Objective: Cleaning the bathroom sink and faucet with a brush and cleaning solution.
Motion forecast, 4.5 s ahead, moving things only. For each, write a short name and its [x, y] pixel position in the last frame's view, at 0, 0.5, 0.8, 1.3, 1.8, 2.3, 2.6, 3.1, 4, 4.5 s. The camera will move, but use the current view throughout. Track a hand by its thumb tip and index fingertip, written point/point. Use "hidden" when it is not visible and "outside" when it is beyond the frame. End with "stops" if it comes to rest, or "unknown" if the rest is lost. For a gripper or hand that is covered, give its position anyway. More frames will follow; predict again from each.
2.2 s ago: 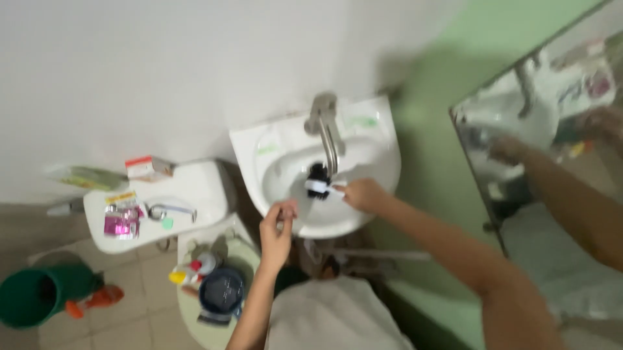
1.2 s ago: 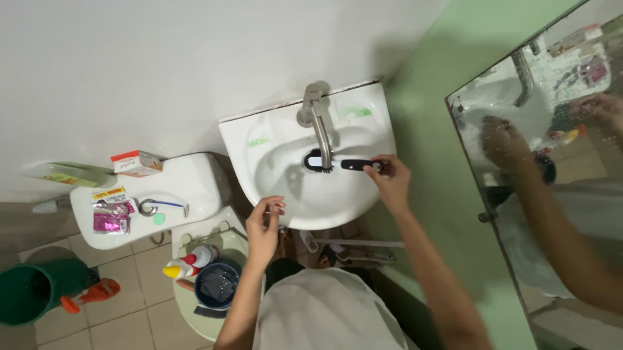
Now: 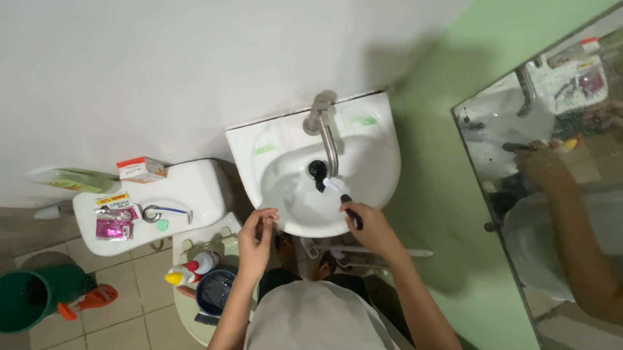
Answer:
white scrub brush with black bristles and grip: [339, 192] [330, 181] [333, 197] [328, 180] [325, 185] [334, 188] [331, 179] [329, 172] [326, 193] [328, 184]
left hand: [269, 219]/[275, 212] [296, 216]/[302, 209] [296, 220]/[302, 213] [290, 221]/[297, 213] [287, 217]/[293, 211] [291, 211]/[296, 206] [294, 211]/[300, 205] [299, 208]/[305, 202] [282, 219]/[289, 212] [294, 219]/[299, 212]
right hand: [348, 215]/[345, 205] [340, 206]/[334, 191] [343, 225]/[337, 202] [343, 204]/[332, 184] [334, 199]/[342, 210] [352, 212]/[340, 193] [341, 194]/[334, 180] [349, 191]/[330, 181] [349, 222]/[339, 195] [351, 202]/[348, 196]

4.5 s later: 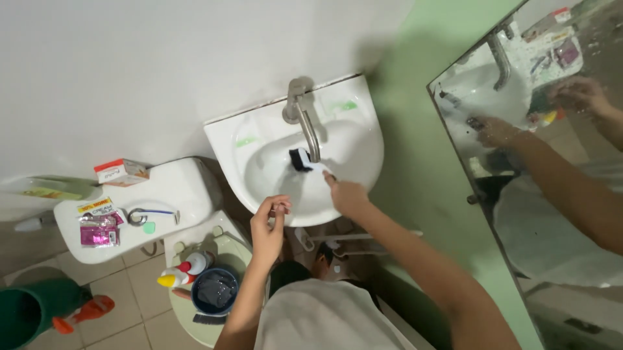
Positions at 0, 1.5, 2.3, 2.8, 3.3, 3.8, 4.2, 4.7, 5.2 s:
white scrub brush with black bristles and grip: [319, 169] [320, 154] [308, 163] [321, 159] [316, 172] [319, 159] [321, 169] [317, 187] [299, 176]
left hand: [282, 202]/[288, 196] [284, 205]/[289, 199] [270, 200]/[275, 195] [270, 198]/[275, 190] [265, 197]/[270, 190] [261, 197]/[266, 191] [263, 200]/[268, 193] [248, 205]/[252, 199] [245, 205]/[248, 198]
right hand: [343, 186]/[340, 180] [336, 174]/[326, 173] [324, 177]/[309, 161] [345, 185]/[323, 171] [339, 183]/[323, 167] [337, 185]/[325, 166] [344, 185]/[332, 167] [336, 200]/[321, 180] [311, 192]/[306, 175]

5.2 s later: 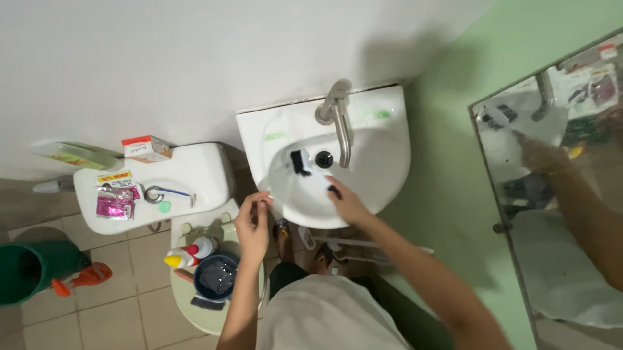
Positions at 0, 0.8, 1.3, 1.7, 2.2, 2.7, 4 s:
white scrub brush with black bristles and grip: [317, 179] [311, 170] [308, 171] [317, 175] [331, 178] [336, 171] [308, 175]
left hand: [264, 202]/[268, 195] [262, 210]/[267, 203] [272, 209]/[278, 203] [267, 206]/[273, 203] [272, 201]/[279, 200] [273, 195]/[281, 194] [301, 188]/[284, 193]
right hand: [328, 196]/[325, 178] [318, 179]/[313, 186] [319, 181]/[312, 188] [329, 179]/[324, 187] [347, 184]/[339, 191] [356, 175]/[347, 181] [371, 201]/[361, 200]

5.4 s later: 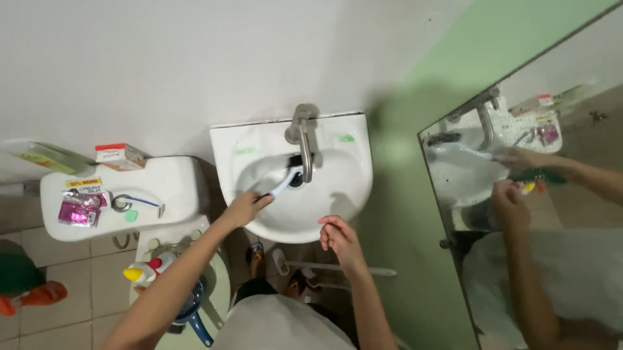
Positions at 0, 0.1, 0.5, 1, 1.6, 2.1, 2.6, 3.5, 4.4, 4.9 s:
white scrub brush with black bristles and grip: [280, 188] [265, 188] [320, 192] [358, 183] [340, 160] [319, 154] [355, 155] [343, 145] [349, 153] [317, 155]
left hand: [269, 197]/[258, 208] [259, 203]/[250, 215] [306, 211]/[307, 217] [298, 237]/[306, 210] [244, 222]/[245, 206] [260, 218]/[261, 202] [265, 211]/[266, 195] [265, 213]/[265, 195] [272, 192]/[274, 177] [266, 200]/[268, 185]
right hand: [330, 225]/[322, 223] [332, 226]/[325, 224] [307, 222]/[300, 219] [359, 208]/[366, 192] [346, 179]/[351, 157] [334, 181]/[337, 160] [360, 181]/[363, 157] [347, 171]/[349, 146] [337, 192]/[340, 171] [320, 179]/[326, 162]

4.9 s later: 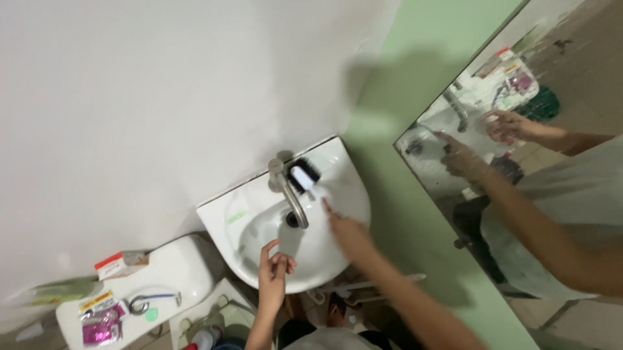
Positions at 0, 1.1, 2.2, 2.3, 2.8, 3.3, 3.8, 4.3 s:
white scrub brush with black bristles and grip: [316, 194] [258, 257] [252, 285] [247, 261] [242, 248] [259, 227] [282, 216] [252, 249]
left hand: [282, 257]/[280, 242] [255, 287]/[249, 270] [225, 300]/[215, 285] [225, 302]/[214, 287] [226, 298]/[217, 281] [220, 289]/[214, 272] [219, 286]/[212, 270] [206, 297]/[197, 282]
right hand: [327, 217]/[327, 199] [280, 285]/[267, 260] [276, 300]/[256, 282] [269, 280]/[251, 260] [266, 267]/[256, 250] [262, 268]/[255, 242] [262, 284]/[253, 263] [270, 276]/[262, 250]

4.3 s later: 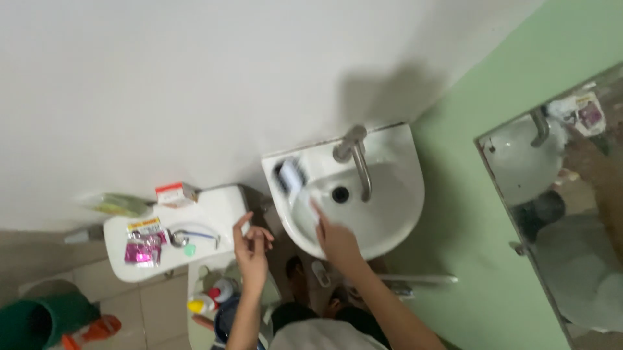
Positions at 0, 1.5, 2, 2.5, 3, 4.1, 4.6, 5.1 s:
white scrub brush with black bristles and grip: [306, 197] [412, 239] [407, 241] [401, 218] [389, 174] [399, 210] [380, 199] [377, 181]
left hand: [258, 229]/[251, 213] [336, 306]/[333, 288] [360, 261]/[361, 243] [359, 228]/[362, 217] [345, 226]/[350, 215] [364, 242]/[366, 227] [339, 251]/[341, 237] [400, 204]/[403, 182]
right hand: [317, 227]/[316, 201] [406, 262]/[413, 244] [406, 263]/[414, 243] [399, 245]/[409, 222] [395, 196]/[399, 182] [408, 225]/[407, 232] [386, 203]/[384, 207] [382, 184]/[370, 186]

